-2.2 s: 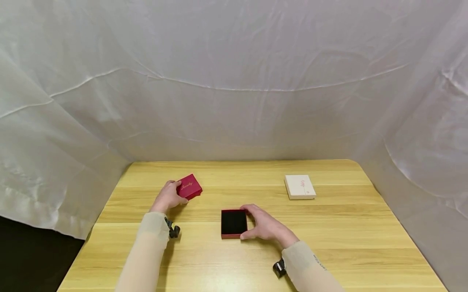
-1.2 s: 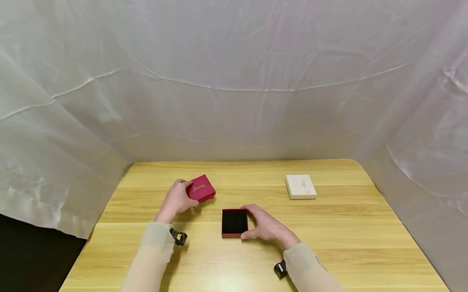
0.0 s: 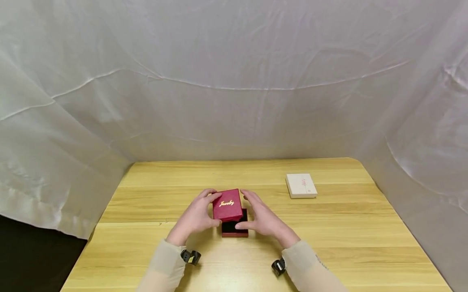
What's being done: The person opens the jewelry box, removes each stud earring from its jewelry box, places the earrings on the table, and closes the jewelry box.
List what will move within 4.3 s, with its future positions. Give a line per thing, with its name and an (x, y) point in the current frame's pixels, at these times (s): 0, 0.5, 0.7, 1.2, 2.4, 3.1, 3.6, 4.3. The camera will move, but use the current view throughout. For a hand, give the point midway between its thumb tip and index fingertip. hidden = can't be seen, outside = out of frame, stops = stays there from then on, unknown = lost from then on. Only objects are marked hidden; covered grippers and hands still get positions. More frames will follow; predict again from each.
red jewelry box lid with gold lettering: (227, 204) (232, 210) (233, 211) (234, 214) (235, 218) stops
left hand: (223, 207) (228, 212) (229, 213) (228, 216) (230, 220) stops
right hand: (240, 207) (240, 210) (241, 211) (243, 214) (243, 218) stops

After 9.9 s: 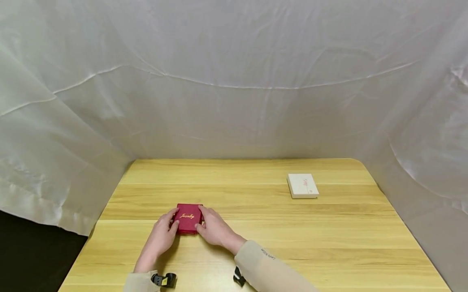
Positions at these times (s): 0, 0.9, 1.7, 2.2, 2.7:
left hand: (180, 214) (179, 210) (195, 204) (226, 209) (246, 213)
right hand: (199, 214) (205, 216) (245, 199) (276, 184) (306, 177)

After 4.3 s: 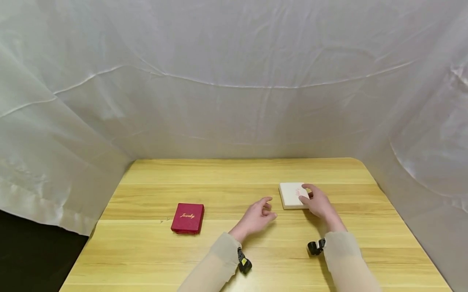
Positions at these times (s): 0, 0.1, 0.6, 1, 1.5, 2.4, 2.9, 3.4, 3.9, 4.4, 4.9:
white jewelry box lid with pink flower print: (294, 195) (293, 196) (285, 199) (279, 201) (269, 206) (250, 215) (246, 218) stops
left hand: (275, 206) (276, 206) (278, 206) (270, 205) (259, 203) (242, 208) (237, 212) (235, 212) (235, 215) (238, 218) (238, 218)
right hand: (302, 191) (300, 192) (296, 196) (290, 199) (280, 202) (260, 211) (255, 213) stops

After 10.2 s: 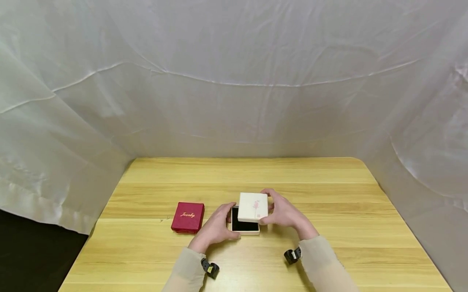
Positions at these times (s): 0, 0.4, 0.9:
white jewelry box lid with pink flower print: (253, 207) (257, 199) (260, 187)
right hand: (262, 207) (266, 200) (270, 188)

